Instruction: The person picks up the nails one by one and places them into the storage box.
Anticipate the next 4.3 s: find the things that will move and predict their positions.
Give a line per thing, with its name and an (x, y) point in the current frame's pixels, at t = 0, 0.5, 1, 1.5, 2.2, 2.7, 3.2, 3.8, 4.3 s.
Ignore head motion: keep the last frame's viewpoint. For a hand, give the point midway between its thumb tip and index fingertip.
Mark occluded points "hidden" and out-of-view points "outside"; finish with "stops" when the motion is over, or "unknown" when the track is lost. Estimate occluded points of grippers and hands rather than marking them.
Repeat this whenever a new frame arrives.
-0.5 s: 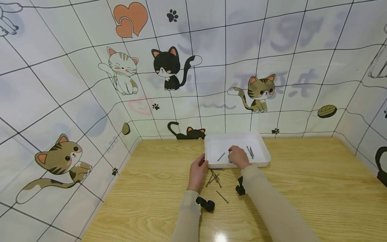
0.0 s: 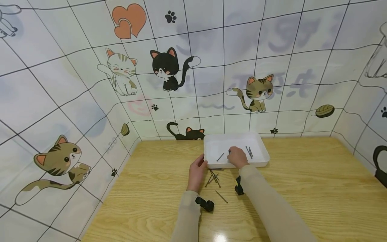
right hand: (231, 154) (232, 153) (229, 148) (227, 149) (228, 157) (228, 160) (221, 175) (220, 188) (224, 195)

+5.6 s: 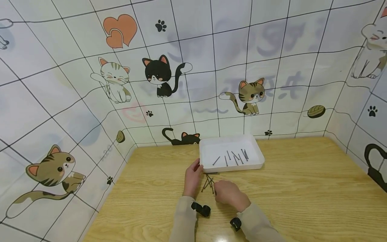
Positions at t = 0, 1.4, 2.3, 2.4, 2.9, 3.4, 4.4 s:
dark metal nail: (215, 193) (217, 165) (220, 151) (220, 150) (221, 149) (222, 151) (218, 155)
right hand: (221, 198) (219, 168) (221, 150) stops

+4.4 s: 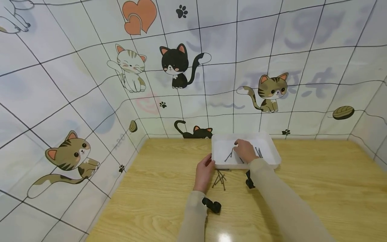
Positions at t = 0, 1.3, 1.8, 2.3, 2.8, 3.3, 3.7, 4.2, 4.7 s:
right hand: (237, 147) (228, 154) (226, 171) (224, 177) (225, 177) (226, 180) (229, 183) stops

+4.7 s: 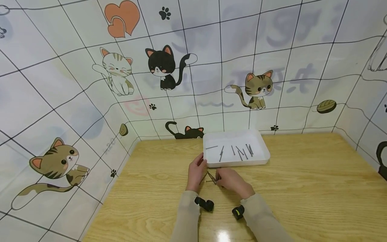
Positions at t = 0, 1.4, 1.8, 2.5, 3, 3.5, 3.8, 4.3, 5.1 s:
dark metal nail: (212, 181) (221, 151) (229, 144) (228, 149) (227, 151) (227, 152) (227, 153) stops
right hand: (219, 181) (222, 150) (230, 143) (230, 147) (230, 149) (230, 151) (230, 151) (229, 147) (227, 153)

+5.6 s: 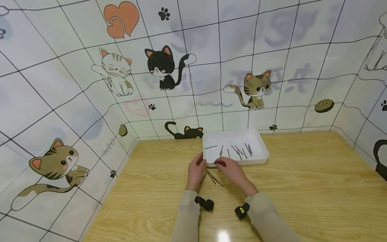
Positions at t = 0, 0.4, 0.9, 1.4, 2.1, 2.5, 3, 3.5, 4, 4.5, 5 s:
dark metal nail: (211, 176) (211, 176) (211, 176) (208, 177) (207, 181) (210, 189) (209, 183) (211, 174) (217, 153) (215, 148) (223, 145)
right hand: (218, 164) (215, 172) (213, 180) (211, 182) (216, 183) (219, 185) (218, 186) (218, 177) (222, 153) (219, 147) (225, 143)

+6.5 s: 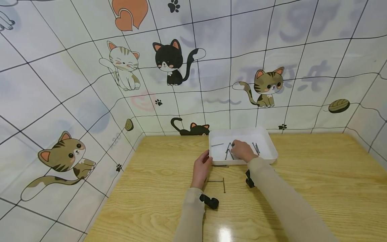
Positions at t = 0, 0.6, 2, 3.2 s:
right hand: (235, 148) (236, 145) (226, 161) (221, 181)

